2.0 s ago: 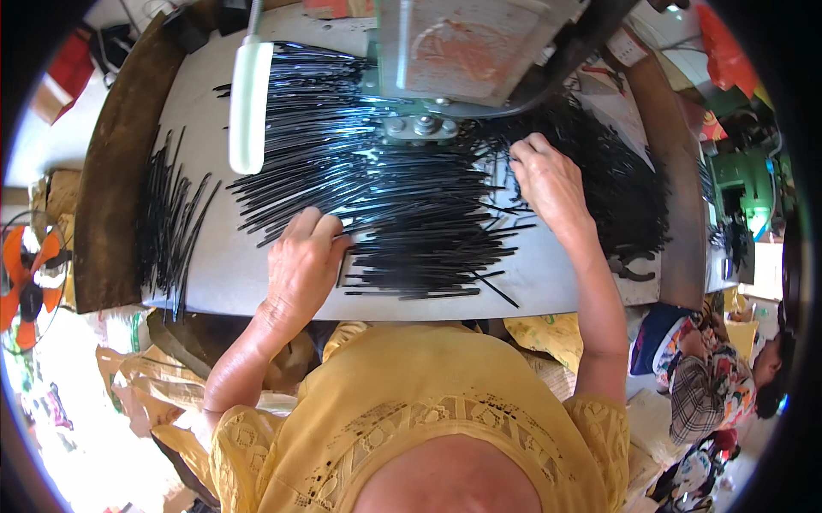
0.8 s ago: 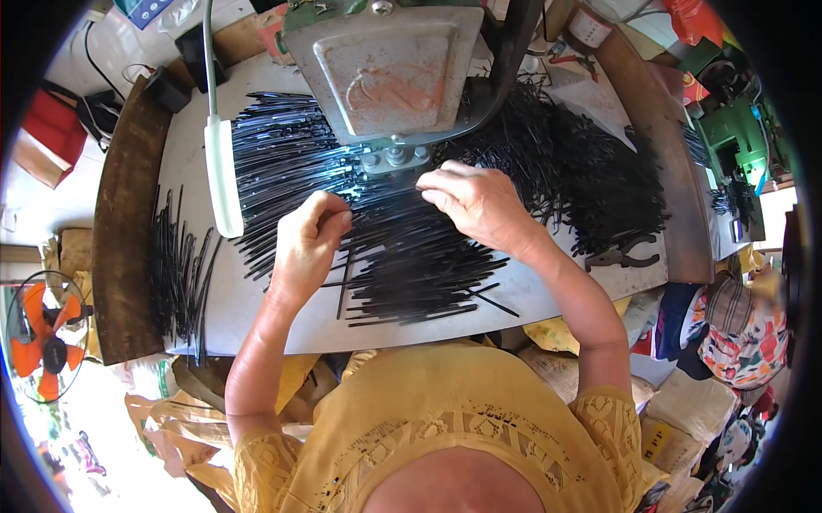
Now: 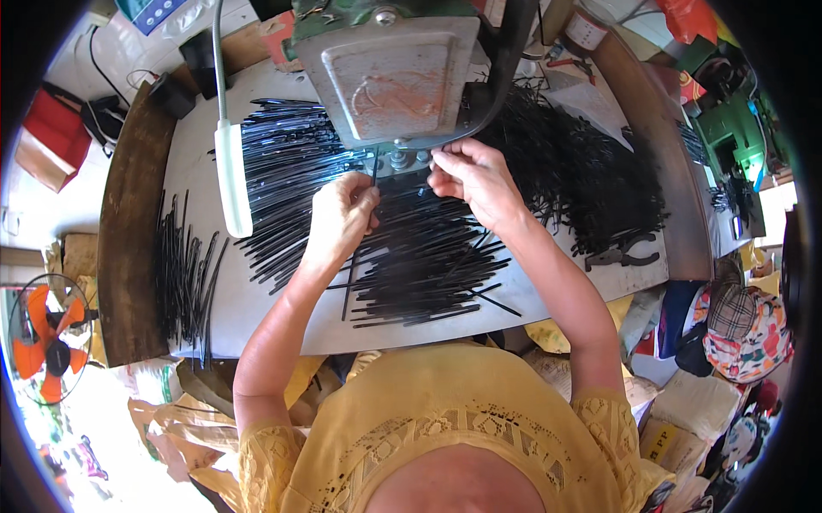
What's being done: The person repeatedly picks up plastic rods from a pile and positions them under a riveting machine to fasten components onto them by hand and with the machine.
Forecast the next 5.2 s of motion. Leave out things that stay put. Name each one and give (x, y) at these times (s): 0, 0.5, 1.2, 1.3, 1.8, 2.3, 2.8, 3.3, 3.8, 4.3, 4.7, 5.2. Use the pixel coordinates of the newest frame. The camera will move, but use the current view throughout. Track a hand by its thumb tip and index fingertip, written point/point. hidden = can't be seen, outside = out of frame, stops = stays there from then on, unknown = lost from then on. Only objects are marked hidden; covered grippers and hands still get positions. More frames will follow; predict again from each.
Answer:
short black rod: (374, 180) (384, 172) (384, 169) (386, 168) (388, 165) (467, 209) (474, 198) (457, 203) (450, 201) (437, 191) (440, 202) (445, 189)
long black rib rod: hidden hidden hidden hidden hidden hidden hidden hidden (326, 228) (355, 189) (314, 240) (366, 186)
left hand: (378, 190)/(379, 192) (383, 184)/(382, 178) (380, 179)/(381, 170) (381, 178)/(382, 170) (383, 182)/(379, 176) (443, 201)/(447, 208) (312, 252)/(315, 246) (300, 219)/(294, 214) (321, 243)/(320, 233) (358, 197)/(361, 174) (319, 239)/(337, 232) (367, 193)/(370, 175)
right hand: (439, 154)/(434, 159) (447, 143)/(440, 141) (444, 143)/(435, 141) (444, 143)/(435, 141) (446, 146)/(438, 144) (483, 182)/(477, 179) (466, 182)/(464, 193) (440, 178)/(446, 195) (432, 175)/(442, 196) (414, 169)/(426, 189) (418, 179)/(432, 200) (423, 163)/(432, 182)

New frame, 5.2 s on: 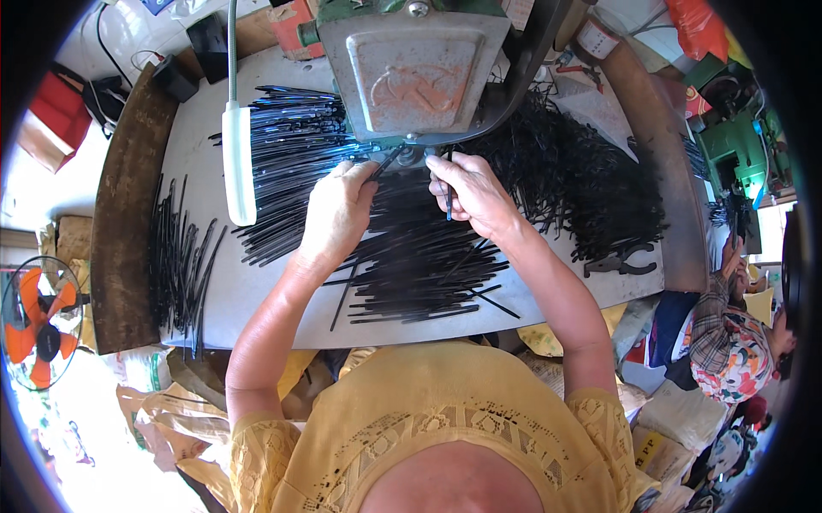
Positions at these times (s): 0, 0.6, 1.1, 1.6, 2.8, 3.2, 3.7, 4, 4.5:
short black rod: (450, 186) (444, 186) (442, 186) (406, 186) hidden hidden hidden hidden hidden
long black rib rod: (370, 178) (369, 180) (355, 174) (381, 227) (380, 151) (368, 149) (372, 223) (366, 230) (362, 227)
left hand: (371, 185)/(374, 167) (372, 189)/(375, 171) (356, 193)/(367, 162) (388, 224)/(385, 238) (377, 144)/(389, 154) (371, 148)/(379, 159) (384, 178)/(381, 177) (392, 186)/(388, 184) (389, 183)/(390, 179)
right hand: (429, 158)/(437, 178) (423, 158)/(432, 176) (422, 161)/(428, 178) (401, 179)/(392, 189) (458, 137)/(445, 135) (545, 182)/(543, 172) (584, 188)/(589, 182) (574, 181)/(581, 178) (431, 173)/(430, 161)

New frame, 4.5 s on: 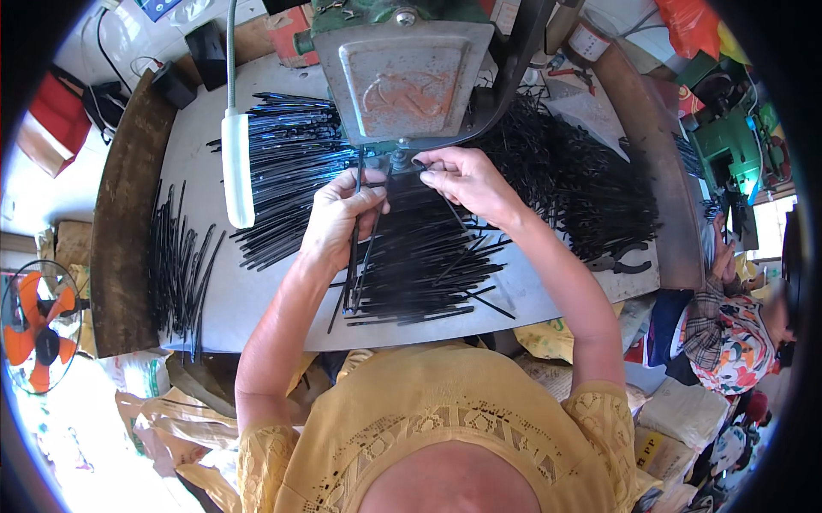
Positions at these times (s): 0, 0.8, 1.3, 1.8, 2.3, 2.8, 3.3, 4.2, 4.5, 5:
long black rib rod: (356, 231) (356, 231) (361, 229) (373, 230) (373, 229) (326, 231) hidden hidden hidden hidden
thin black wire rod: (452, 209) (460, 215) (462, 232) (431, 238) (406, 241) hidden hidden hidden hidden hidden
pile of short black rods: (420, 254) (420, 254) (420, 254) (420, 254) (420, 254) (420, 254) (420, 254) (420, 254) (417, 252) (410, 227)
left hand: (382, 188)/(383, 184) (380, 189)/(383, 168) (384, 189)/(384, 178) (393, 180)/(386, 185) (396, 171)/(379, 172) (349, 178)/(336, 175) (303, 271)/(296, 267) (335, 294)/(339, 276) (390, 317)/(380, 286) (369, 247)/(364, 229)
right hand: (422, 177)/(422, 166) (410, 160)/(412, 171) (410, 161)/(409, 173) (406, 163)/(404, 175) (404, 163)/(402, 177) (492, 156)/(490, 162) (474, 181)/(467, 174) (486, 270)/(499, 260) (471, 299)/(483, 296) (463, 241)/(470, 235)

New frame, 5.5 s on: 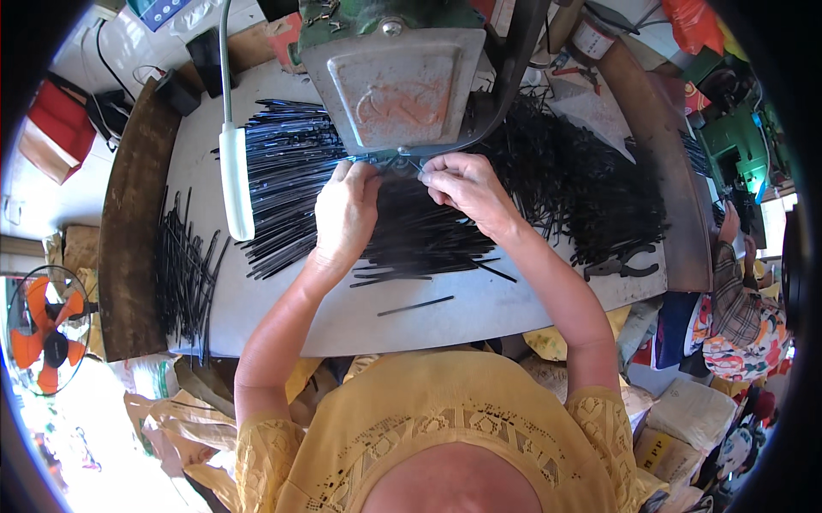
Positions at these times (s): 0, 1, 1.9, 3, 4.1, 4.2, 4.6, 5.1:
short black rod: (376, 172) (387, 171) (418, 194) (440, 198) (427, 192) (401, 193) hidden hidden
long black rib rod: hidden hidden hidden (355, 185) (356, 221) (378, 237) (370, 176) (379, 165)
left hand: (374, 181)/(373, 176) (383, 186)/(384, 176) (410, 183)/(411, 190) (359, 191)/(362, 171) (367, 217)/(364, 228) (385, 229)/(384, 242) (416, 235)/(409, 219) (380, 155)/(393, 167)
right hand: (426, 177)/(423, 181) (445, 152)/(440, 150) (449, 174)/(445, 173) (425, 172)/(429, 190) (411, 178)/(416, 191) (401, 184)/(401, 194) (457, 149)/(445, 153) (464, 144)/(451, 144)

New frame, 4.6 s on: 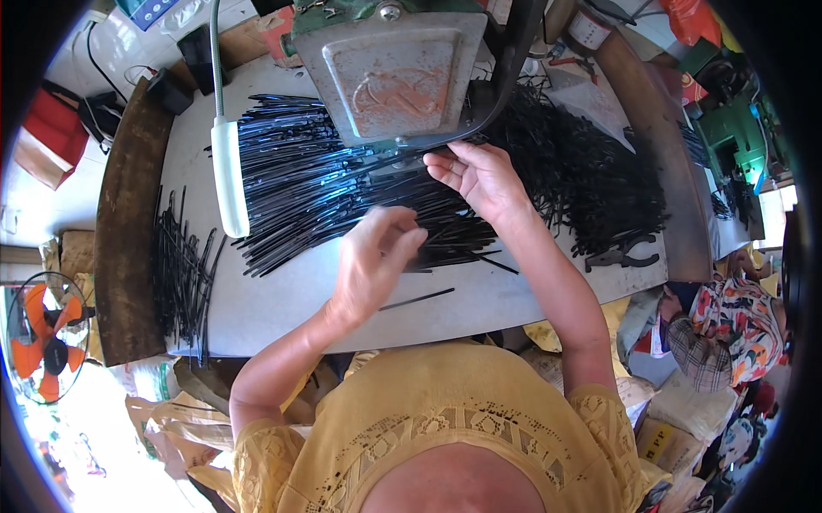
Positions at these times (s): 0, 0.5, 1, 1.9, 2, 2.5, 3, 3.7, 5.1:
long black rib rod: (366, 171) (376, 159) (366, 158) (358, 152) (358, 158) (370, 219) (355, 236) hidden (378, 229)
thin black wire rod: hidden hidden hidden hidden hidden hidden hidden (474, 223) (433, 241)
left hand: (416, 230)/(408, 213) (376, 149)/(390, 161) (370, 152)/(385, 163) (356, 150)/(369, 158) (360, 152)/(371, 162) (373, 173)/(375, 174) (370, 193)/(371, 194) unknown
right hand: (454, 141)/(442, 146) (461, 136)/(448, 136) (452, 137)/(446, 140) (494, 165)/(485, 166) (547, 168)/(542, 164) (594, 172)/(594, 166) (470, 201)/(471, 184) (415, 158)/(409, 170) (407, 160)/(406, 174)

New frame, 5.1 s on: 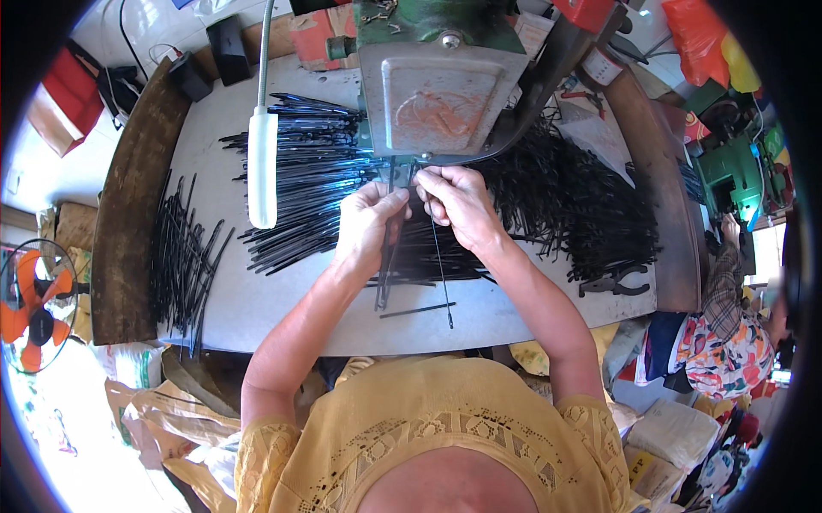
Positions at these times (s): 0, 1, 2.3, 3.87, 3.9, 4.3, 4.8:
long black rib rod: (387, 237) (386, 238) (356, 237) hidden hidden hidden hidden
thin black wire rod: (438, 254) (421, 253) hidden hidden hidden hidden hidden
pile of assembled black ribs: (189, 263) (189, 263) (189, 263) (165, 256) (166, 252) (164, 253) (176, 234)
left hand: (404, 189)/(402, 199) (408, 187)/(404, 198) (378, 183)/(367, 185) (169, 285)/(155, 306) (171, 281)/(154, 303) (196, 219)/(177, 211) (173, 170)/(171, 169)
right hand: (421, 173)/(419, 188) (420, 170)/(419, 187) (505, 192)/(498, 198) (536, 196)/(528, 200) (537, 197)/(530, 200) (540, 198)/(535, 200) (545, 215)/(540, 218)

